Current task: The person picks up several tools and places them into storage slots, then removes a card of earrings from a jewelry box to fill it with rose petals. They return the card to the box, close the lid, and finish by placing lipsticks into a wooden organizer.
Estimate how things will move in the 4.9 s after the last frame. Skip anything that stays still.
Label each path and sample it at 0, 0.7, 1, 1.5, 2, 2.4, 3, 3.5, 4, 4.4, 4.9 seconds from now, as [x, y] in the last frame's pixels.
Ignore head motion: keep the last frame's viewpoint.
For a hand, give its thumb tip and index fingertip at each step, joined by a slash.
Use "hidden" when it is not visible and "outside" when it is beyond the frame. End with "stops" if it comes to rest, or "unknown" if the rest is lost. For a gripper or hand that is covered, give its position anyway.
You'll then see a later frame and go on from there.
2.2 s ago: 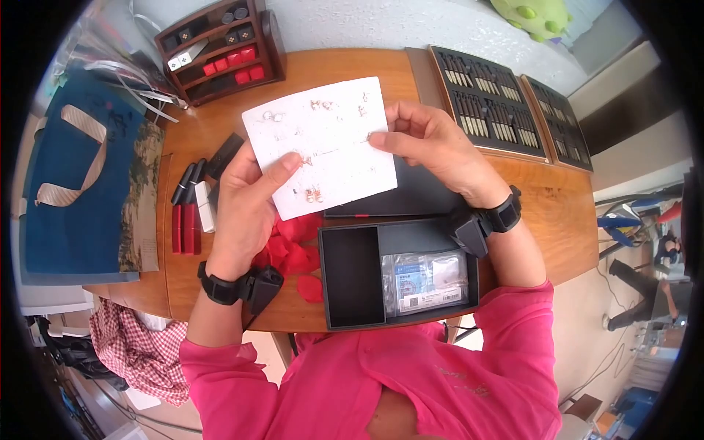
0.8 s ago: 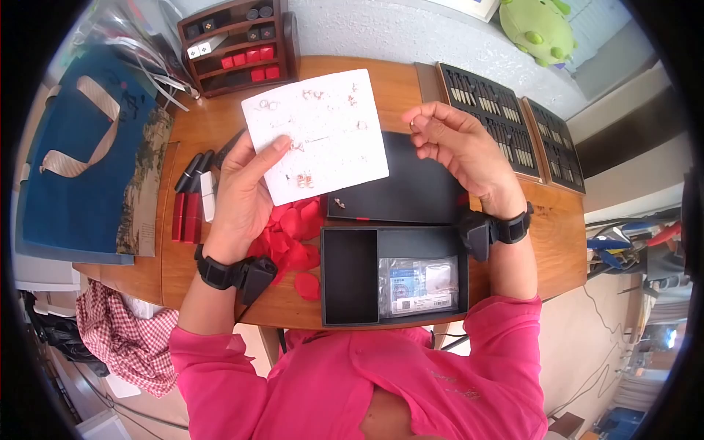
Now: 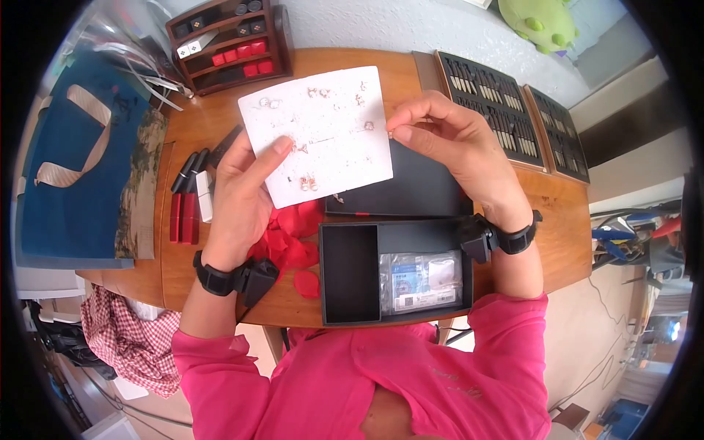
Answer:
white foam earring card: [319, 136] [329, 145] [329, 146] [328, 148] [330, 150] [332, 149] [332, 141] [340, 144] [341, 145] [338, 145] [342, 149]
rose-gold stud earring: [391, 134] [373, 136] [373, 135] [370, 142] [370, 144] [371, 140] [366, 140] [374, 145] [372, 149] [370, 146] hidden
left hand: [282, 142]/[286, 117] [294, 151]/[298, 123] [295, 151]/[299, 123] [297, 152]/[298, 123] [300, 154]/[302, 125] [303, 156]/[303, 125] [296, 149]/[297, 120] [304, 156]/[302, 123] [308, 157]/[305, 122] [297, 148]/[301, 121] [294, 150]/[304, 129]
right hand: [402, 132]/[391, 122] [387, 135]/[374, 128] [386, 135]/[376, 126] [383, 145]/[374, 135] [382, 144]/[375, 138] [379, 139]/[379, 130] [389, 126]/[393, 108] [378, 147]/[377, 132] [376, 148]/[371, 133] [376, 157]/[365, 135] [379, 150]/[364, 131]

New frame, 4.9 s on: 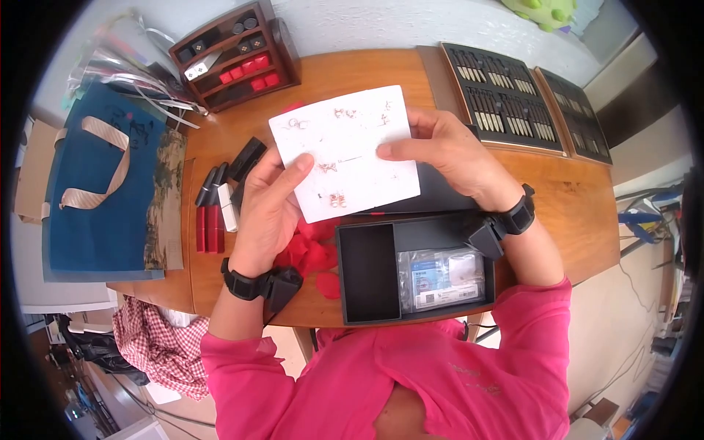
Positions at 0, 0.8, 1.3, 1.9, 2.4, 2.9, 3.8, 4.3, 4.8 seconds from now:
white foam earring card: [348, 153] [346, 148] [346, 150] [346, 156] [346, 160] [346, 162] [351, 138] [342, 134] [282, 106]
rose-gold stud earring: hidden hidden hidden hidden hidden hidden [382, 132] [373, 126] [300, 80]
left hand: [301, 158]/[310, 137] [318, 169]/[316, 141] [317, 167]/[320, 144] [311, 164]/[312, 142] [321, 170]/[318, 145] [324, 176]/[320, 149] [300, 158]/[303, 137] [292, 156]/[293, 133] [243, 139]/[243, 122]
right hand: [382, 151]/[368, 133] [379, 148]/[366, 128] [379, 151]/[366, 129] [378, 151]/[366, 136] [374, 152]/[363, 137] [377, 158]/[368, 142] [392, 117]/[377, 121] [388, 129]/[380, 118] [355, 206]/[359, 195]

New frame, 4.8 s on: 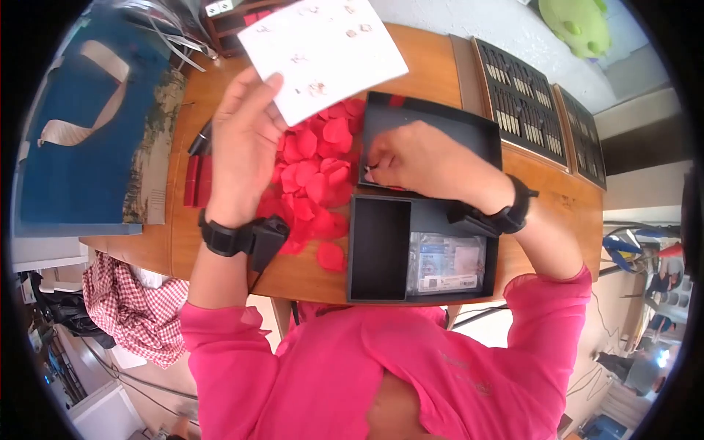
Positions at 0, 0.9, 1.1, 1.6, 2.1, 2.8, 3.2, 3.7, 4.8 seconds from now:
white foam earring card: [323, 55] [357, 67] [372, 78] [378, 83] [378, 85] [384, 86] [390, 87] [393, 88] [398, 88]
rose-gold stud earring: [351, 33] [392, 57] [410, 73] [420, 81] [420, 83] [428, 84] [435, 90] [438, 93] [439, 97]
round pearl stud earring: [370, 175] [430, 132] [435, 121] [426, 116] [421, 115] [419, 118] [421, 124] hidden [430, 130]
left hand: [272, 81]/[274, 63] [302, 89]/[302, 66] [317, 99]/[319, 73] [326, 105]/[326, 76] [328, 104]/[326, 77] [334, 112]/[332, 78] stops
right hand: [376, 177]/[379, 166] [441, 141]/[431, 127] [443, 127]/[437, 112] [433, 127]/[433, 117] [430, 125]/[430, 115] [428, 126]/[443, 104] [427, 125]/[435, 85] [425, 127]/[421, 109] [430, 132]/[417, 112]

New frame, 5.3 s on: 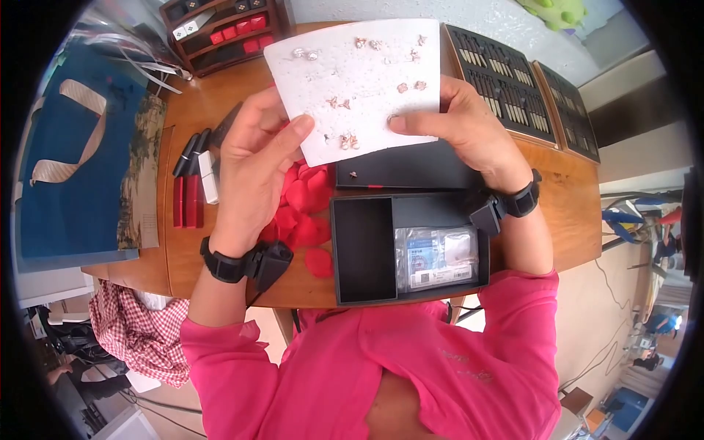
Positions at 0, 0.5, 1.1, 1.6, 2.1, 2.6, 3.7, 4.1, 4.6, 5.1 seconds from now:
white foam earring card: [357, 88] [291, 60] [296, 57] [318, 67] [333, 72] [335, 74] stops
rose-gold stud earring: [403, 87] [317, 40] [325, 41] [357, 60] [373, 67] [377, 70] [376, 69] [378, 70] [383, 70] [386, 71]
round pearl stud earring: [393, 122] [322, 70] [328, 73] [355, 93] [370, 102] [374, 103] [373, 104] [375, 105] [380, 104] [382, 105]
round pearl stud earring: [353, 174] [354, 178] [377, 135] [403, 90] [396, 97] stops
left hand: [302, 122]/[298, 86] [241, 95]/[244, 77] [243, 93]/[245, 75] [266, 99]/[265, 78] [275, 105]/[276, 80] [280, 110]/[278, 82] [279, 110]/[277, 82] [280, 110]/[277, 82] [283, 114]/[281, 83] [287, 114]/[282, 80]
right hand: [393, 125]/[384, 105] [371, 178]/[353, 173] [377, 170]/[367, 165] [414, 101]/[408, 85] [407, 106]/[406, 96] [404, 107]/[406, 97] unknown

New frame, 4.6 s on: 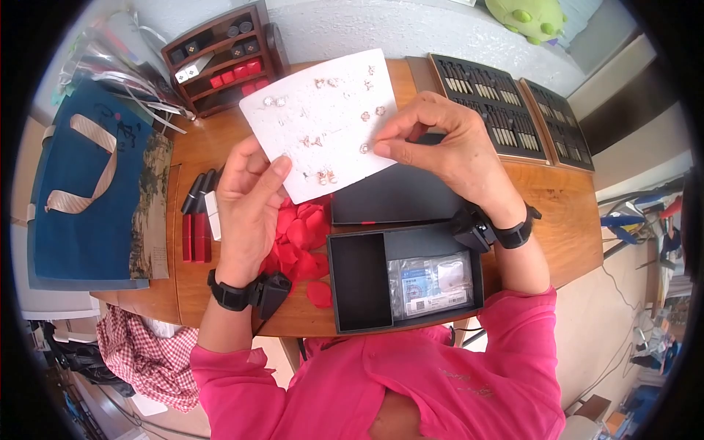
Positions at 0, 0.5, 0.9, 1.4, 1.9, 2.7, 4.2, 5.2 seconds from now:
white foam earring card: [326, 123] [326, 124] [328, 124] [329, 126] [327, 126] [336, 132] [444, 292] [451, 292]
rose-gold stud earring: [365, 115] [367, 117] [369, 118] [371, 120] [364, 114] [375, 122] [471, 294] [477, 291]
round pearl stud earring: [364, 148] [366, 149] [366, 150] [368, 153] [364, 148] [373, 155] [465, 318] [472, 313]
round pearl stud earring: [374, 144] [375, 143] [376, 145] [375, 142] [373, 140] [381, 149] [472, 315] [479, 310]
left hand: [278, 163]/[275, 133] [282, 163]/[276, 131] [283, 163]/[275, 131] [285, 165]/[278, 132] [282, 161]/[280, 132] [292, 168]/[287, 134] [416, 316]/[393, 254] [422, 328]/[395, 264]
right hand: [384, 151]/[385, 141] [383, 148]/[385, 142] [381, 149]/[396, 138] [381, 151]/[401, 140] [380, 151]/[391, 124] [382, 151]/[407, 129] [482, 297]/[481, 276] [482, 297]/[489, 273]

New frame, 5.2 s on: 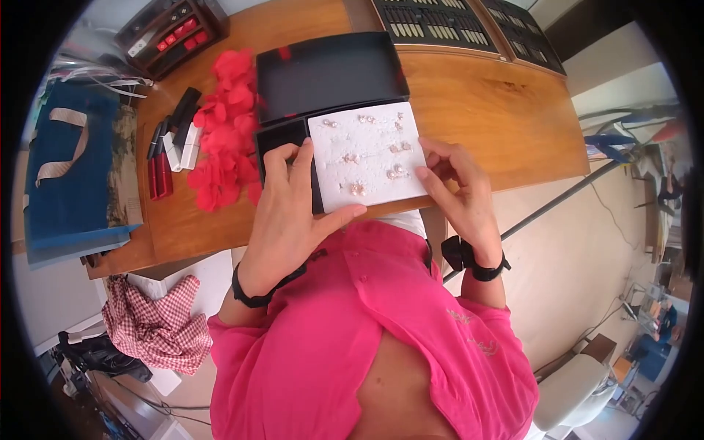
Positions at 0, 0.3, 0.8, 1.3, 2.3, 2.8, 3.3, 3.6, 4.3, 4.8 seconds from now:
white foam earring card: [367, 156] [363, 146] [363, 143] [358, 130] stops
black box lid with red ribbon: [330, 75] [330, 75] [330, 75] [330, 75] [330, 75] [325, 71] [315, 29] [310, 27] [313, 22] [297, 18]
black two-compartment jewelry box: [336, 163] [336, 163] [336, 163] [336, 163] [336, 163] [340, 159] [346, 135] [345, 122] [338, 121] [329, 120]
rose-gold stud earring: [394, 148] [391, 137] [387, 130] [379, 118] stops
round pearl stud earring: [392, 174] [389, 161] [385, 152] [378, 141] stops
round pearl stud earring: [399, 169] [396, 157] [392, 147] [385, 136] stops
left hand: [354, 210]/[308, 139] [346, 210]/[307, 128] [335, 214]/[316, 133] [334, 198]/[325, 137] [300, 230]/[282, 151] [294, 223]/[285, 198] [302, 195]/[289, 186] [302, 180]/[290, 172] [303, 186]/[289, 179] [236, 194]/[226, 158]
right hand: [421, 172]/[424, 146] [416, 166]/[418, 133] [409, 191]/[415, 138] [412, 185]/[416, 139] [429, 153]/[425, 132] [395, 77]/[403, 84] [380, 29]/[390, 32] [372, 25]/[382, 33] [376, 18]/[387, 22] [320, 7]/outside

